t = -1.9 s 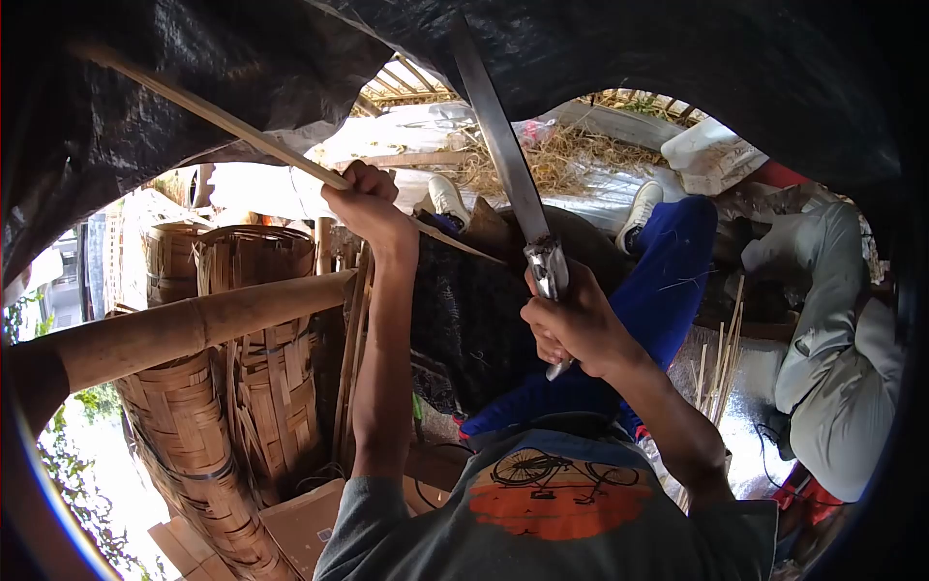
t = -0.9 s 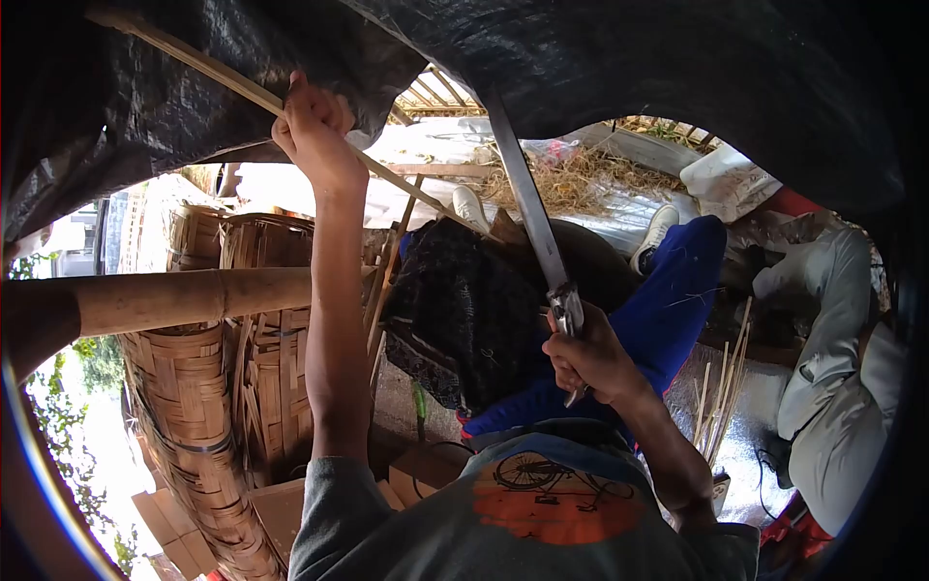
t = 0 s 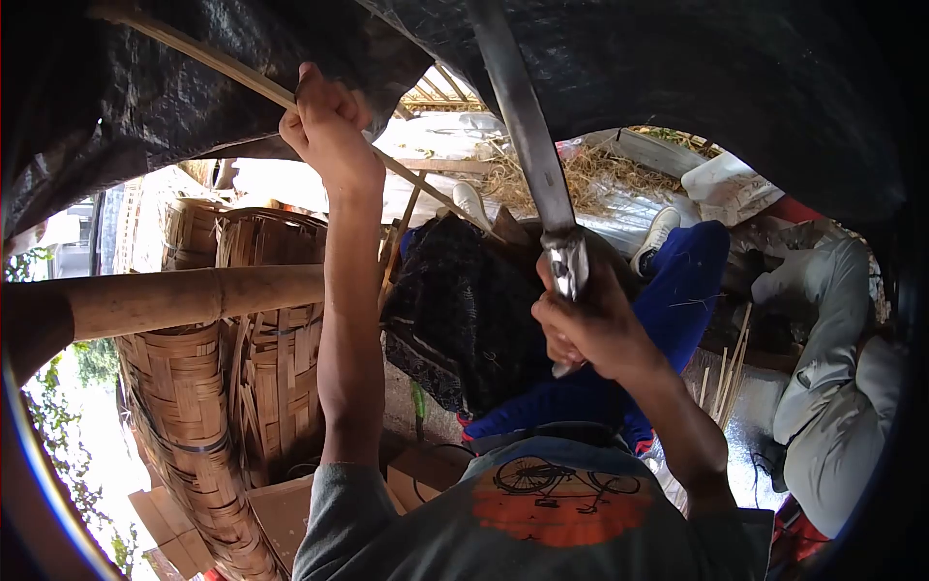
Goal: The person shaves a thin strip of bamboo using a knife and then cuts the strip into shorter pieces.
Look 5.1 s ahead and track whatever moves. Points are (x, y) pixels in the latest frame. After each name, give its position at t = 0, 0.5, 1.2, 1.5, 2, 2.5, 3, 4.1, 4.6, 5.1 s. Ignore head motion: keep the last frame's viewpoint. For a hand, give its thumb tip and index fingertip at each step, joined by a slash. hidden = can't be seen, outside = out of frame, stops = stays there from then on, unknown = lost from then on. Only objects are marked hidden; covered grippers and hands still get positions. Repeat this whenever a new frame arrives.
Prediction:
long thin bamboo strip: (312, 115) (346, 94) (338, 100) (337, 82) (331, 95) (323, 93) (323, 95) (314, 126) (308, 138) (322, 117)
large knife with metal handle: (549, 196) (560, 204) (519, 239) (486, 245) (489, 239) (510, 216) (516, 217) (513, 255) (496, 274) (511, 235)
left hand: (312, 67)/(319, 123) (344, 39)/(357, 100) (250, 73)/(326, 96) (256, 80)/(341, 99) (250, 89)/(332, 104) (254, 98)/(331, 119) (254, 89)/(334, 113) (256, 106)/(320, 122) (250, 122)/(309, 137) (286, 114)/(345, 112)
right hand: (538, 310)/(548, 293) (564, 308)/(555, 279) (541, 334)/(542, 308) (501, 328)/(510, 309) (502, 328)/(498, 301) (520, 316)/(518, 279) (523, 320)/(532, 298) (527, 348)/(525, 330) (503, 346)/(505, 331) (532, 338)/(539, 322)

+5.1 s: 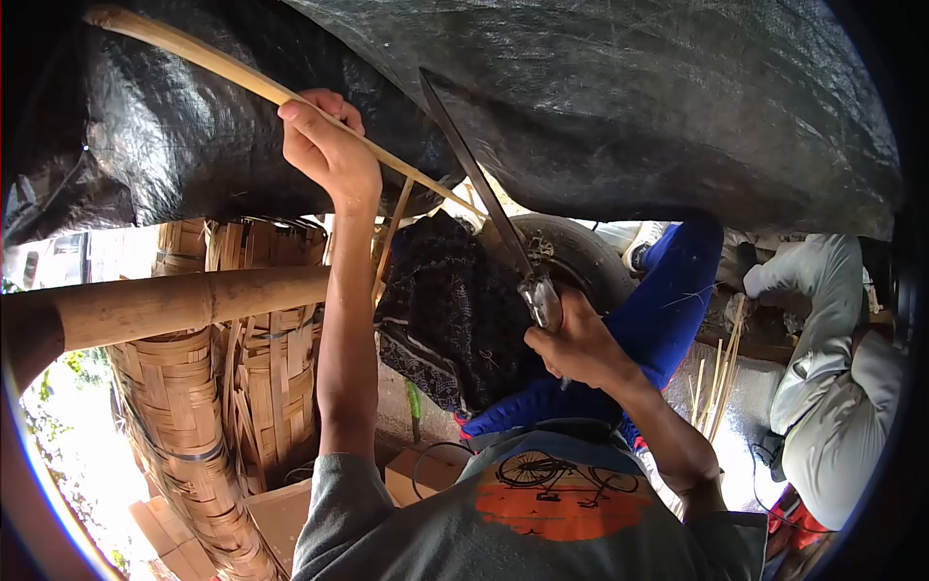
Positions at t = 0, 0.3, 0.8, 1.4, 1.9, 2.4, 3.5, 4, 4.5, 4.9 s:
long thin bamboo strip: (312, 113) (320, 107) (342, 103) (355, 99) (360, 101) (348, 112) (349, 123) (350, 116) (344, 128) (340, 146)
large knife with metal handle: (507, 232) (513, 216) (532, 211) (521, 252) (525, 245) (515, 252) (504, 249) (518, 234) (563, 236) (542, 255)
left hand: (275, 110)/(336, 108) (289, 94)/(344, 113) (291, 91)/(359, 113) (326, 68)/(372, 126) (328, 97)/(392, 129) (327, 114)/(376, 156) (328, 126)/(382, 164) (341, 128)/(388, 167) (380, 100)/(370, 161) (379, 128)/(380, 182)
right hand: (530, 337)/(536, 320) (539, 335)/(545, 311) (551, 326)/(550, 308) (538, 353)/(546, 337) (544, 346)/(545, 330) (535, 349)/(536, 334) (527, 345)/(537, 324) (537, 333)/(544, 311) (564, 341)/(577, 324) (552, 358)/(562, 343)

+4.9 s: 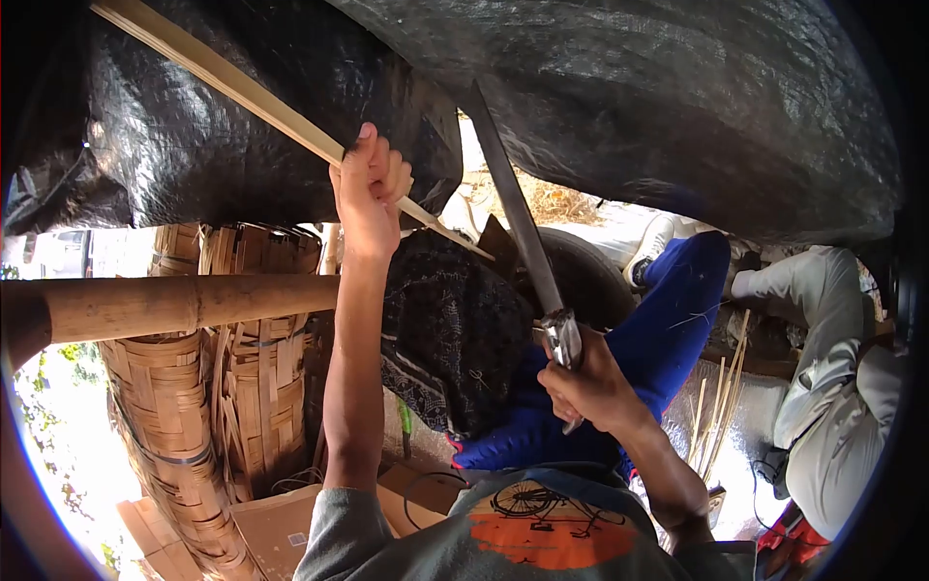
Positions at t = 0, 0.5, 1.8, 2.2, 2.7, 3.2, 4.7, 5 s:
long thin bamboo strip: (322, 145) (312, 159) (326, 190) (334, 182) (328, 207) (337, 196) (354, 201) (361, 204)
large knife with metal handle: (534, 264) (513, 280) (495, 279) (502, 273) (496, 266) (503, 255) (476, 281) (490, 258)
left hand: (362, 127)/(362, 184) (322, 121)/(331, 175) (310, 143)/(320, 187) (298, 127)/(312, 173) (287, 158)/(306, 199) (309, 154)/(319, 189) (304, 142)/(316, 188) (309, 142)/(318, 191)
right hand: (544, 375)/(555, 359) (527, 386)/(535, 369) (505, 362)/(502, 340) (514, 367)/(513, 344) (502, 352)/(496, 328) (503, 351)/(509, 307) (488, 360)/(482, 340) (509, 330)/(505, 319)

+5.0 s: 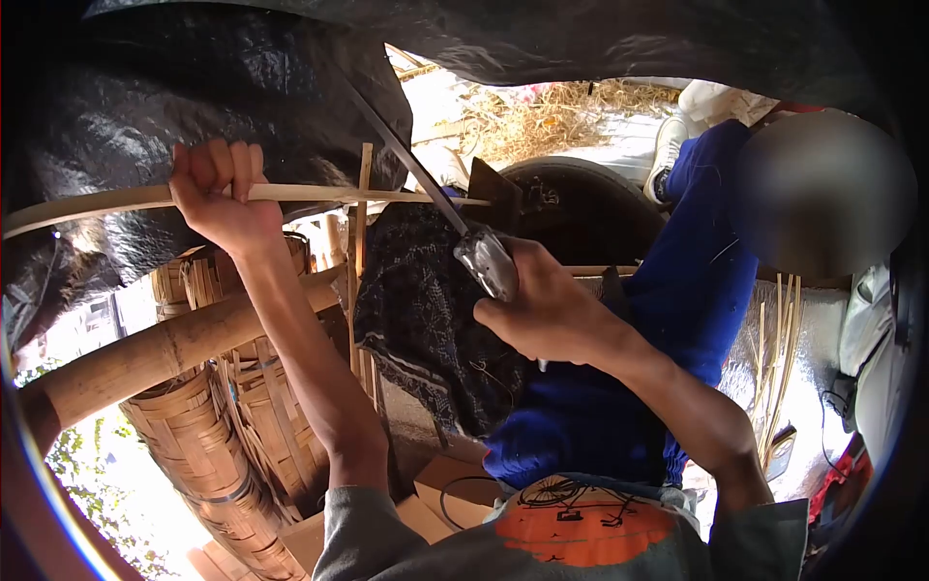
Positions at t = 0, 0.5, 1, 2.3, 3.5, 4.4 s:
long thin bamboo strip: (258, 192) (244, 194) (240, 179) (238, 183) (271, 181) (254, 186)
large knife with metal handle: (443, 206) (444, 176) (435, 200) (514, 230) (511, 232) (515, 253)
left hand: (175, 149)/(204, 196) (180, 150)/(208, 196) (183, 132)/(209, 182) (179, 136)/(206, 179) (222, 128)/(238, 149) (212, 132)/(221, 176)
right hand: (492, 298)/(486, 283) (496, 295)/(489, 263) (482, 302)/(472, 259) (536, 303)/(539, 294) (546, 313)/(544, 293) (544, 320)/(548, 304)

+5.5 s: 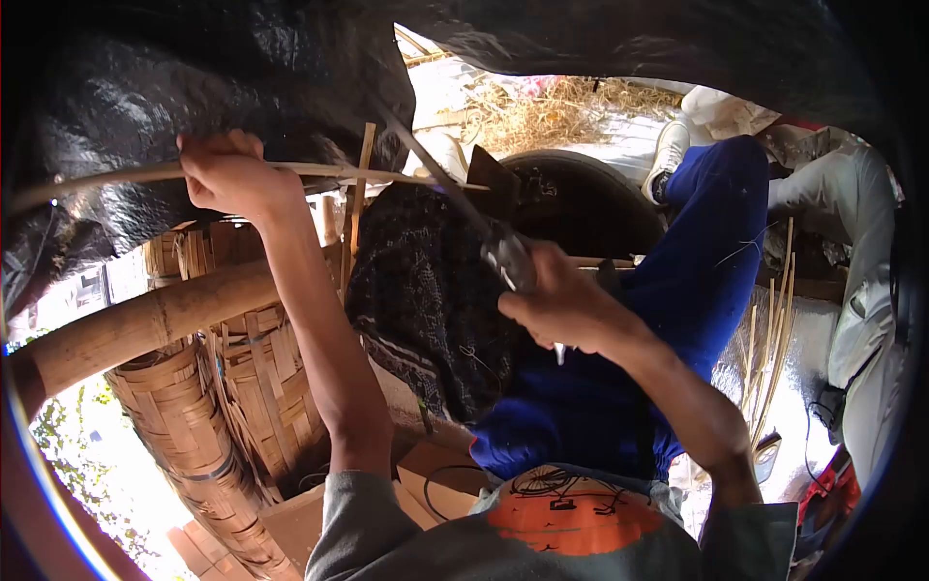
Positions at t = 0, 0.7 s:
long thin bamboo strip: (258, 170) (254, 151)
left hand: (185, 138)/(221, 170) (192, 119)/(229, 152)

